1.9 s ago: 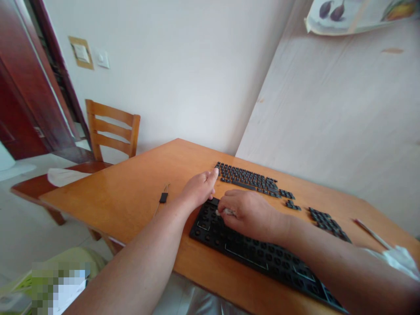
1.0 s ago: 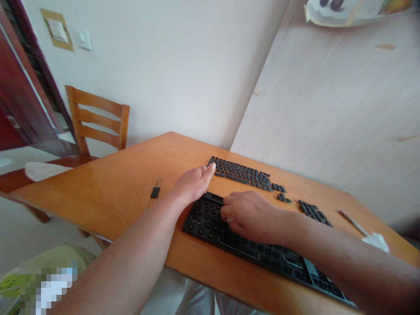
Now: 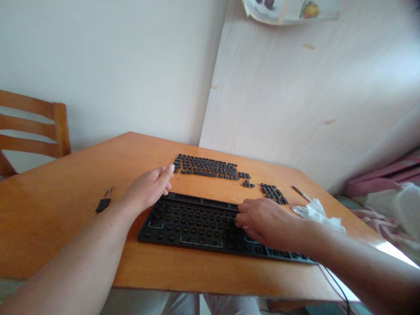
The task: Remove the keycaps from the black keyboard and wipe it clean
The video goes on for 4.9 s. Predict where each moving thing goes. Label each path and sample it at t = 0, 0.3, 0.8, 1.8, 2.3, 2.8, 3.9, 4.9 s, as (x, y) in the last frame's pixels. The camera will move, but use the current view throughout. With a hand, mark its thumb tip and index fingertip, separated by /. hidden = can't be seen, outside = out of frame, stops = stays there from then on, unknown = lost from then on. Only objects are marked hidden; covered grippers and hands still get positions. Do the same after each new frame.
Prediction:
small crumpled white wipe: (245, 227) (257, 229) (218, 222) (175, 224) (203, 228) (225, 233) (258, 233) (173, 233)
right hand: (244, 227)/(249, 232) (258, 228)/(260, 234) (221, 224)/(214, 226) (176, 224)/(178, 227) (203, 230)/(208, 234) (225, 233)/(231, 239) (265, 235)/(264, 241) (175, 234)/(177, 236)

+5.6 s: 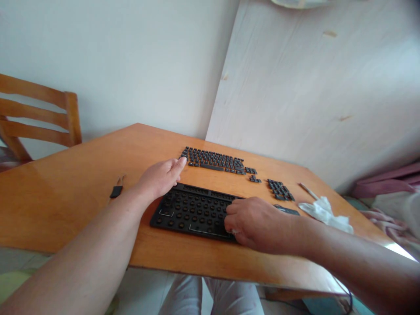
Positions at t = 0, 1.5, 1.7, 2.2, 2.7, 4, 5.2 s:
small crumpled white wipe: (233, 231) (267, 233) (269, 231) (270, 230) (286, 222) (231, 237) (166, 183)
left hand: (186, 160)/(181, 177) (185, 162)/(182, 172) (185, 162)/(181, 173) (184, 162)/(181, 174) (185, 163)/(180, 175) (244, 251)/(234, 220) (169, 187)/(174, 187)
right hand: (236, 233)/(238, 237) (274, 236)/(267, 239) (279, 235)/(269, 237) (279, 234)/(270, 237) (279, 226)/(275, 227) (248, 277)/(236, 229) (248, 238)/(247, 217)

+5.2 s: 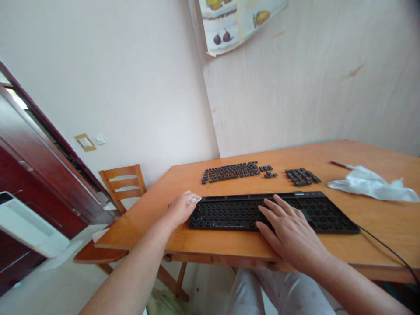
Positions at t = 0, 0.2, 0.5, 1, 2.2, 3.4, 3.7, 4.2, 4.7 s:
small crumpled white wipe: (195, 199) (193, 199) (200, 199) (203, 200) (193, 199) (193, 201) (195, 203) (193, 208) (194, 204)
left hand: (197, 202)/(201, 201) (195, 200)/(199, 201) (200, 201)/(205, 202) (203, 202)/(210, 203) (195, 201)/(200, 203) (194, 205)/(198, 205) (194, 207)/(198, 207) (192, 211)/(194, 215) unknown

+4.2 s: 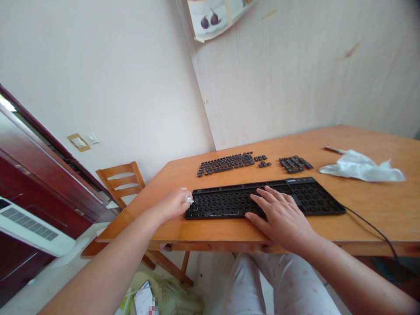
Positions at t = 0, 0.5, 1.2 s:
small crumpled white wipe: (189, 200) (190, 197) (191, 192)

